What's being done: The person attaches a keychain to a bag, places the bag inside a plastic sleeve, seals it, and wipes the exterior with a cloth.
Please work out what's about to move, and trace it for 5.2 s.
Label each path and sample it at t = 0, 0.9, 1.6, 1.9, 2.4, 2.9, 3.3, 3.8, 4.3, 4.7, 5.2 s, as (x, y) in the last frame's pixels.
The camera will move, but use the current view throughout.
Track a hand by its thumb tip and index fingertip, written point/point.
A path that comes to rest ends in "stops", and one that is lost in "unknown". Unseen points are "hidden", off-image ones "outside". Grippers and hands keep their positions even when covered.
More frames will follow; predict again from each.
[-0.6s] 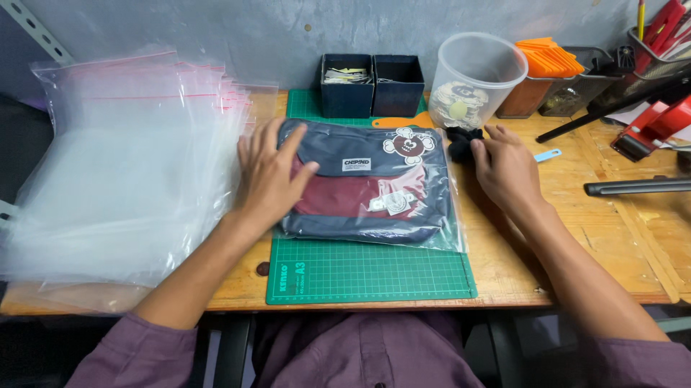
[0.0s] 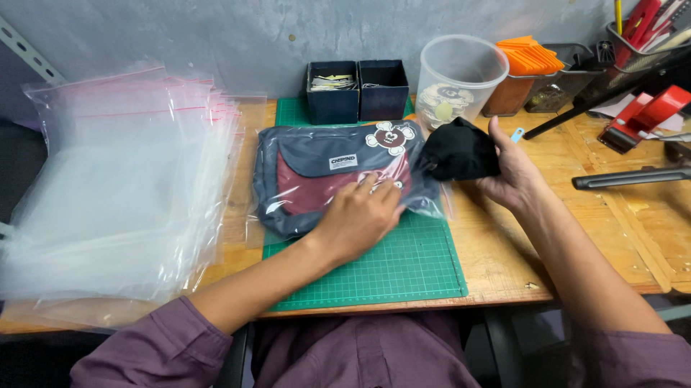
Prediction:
navy and maroon bag in clear plastic sleeve: (343, 178) (364, 205) (355, 183) (355, 183) (361, 189) (361, 191) (361, 190) stops
black cloth: (459, 152) (443, 126) (272, 191) (259, 191) (300, 141) (364, 154) (388, 206) (412, 133) (388, 135) (452, 216) (406, 145)
left hand: (401, 215)/(396, 197) (282, 247)/(272, 277) (249, 230)/(250, 247) (251, 235)/(247, 248) (305, 190)/(289, 139) (318, 196)/(300, 160) (325, 202)/(297, 160) (364, 230)/(364, 182) (363, 229)/(359, 181) (366, 227)/(359, 175) (359, 232)/(357, 180)
right hand: (488, 119)/(464, 136) (455, 119)/(449, 128) (278, 224)/(279, 192) (262, 231)/(260, 199) (286, 171)/(274, 151) (367, 187)/(356, 168) (393, 258)/(387, 223) (394, 156)/(416, 134) (390, 156)/(381, 137) (449, 263)/(445, 225) (411, 159)/(410, 135)

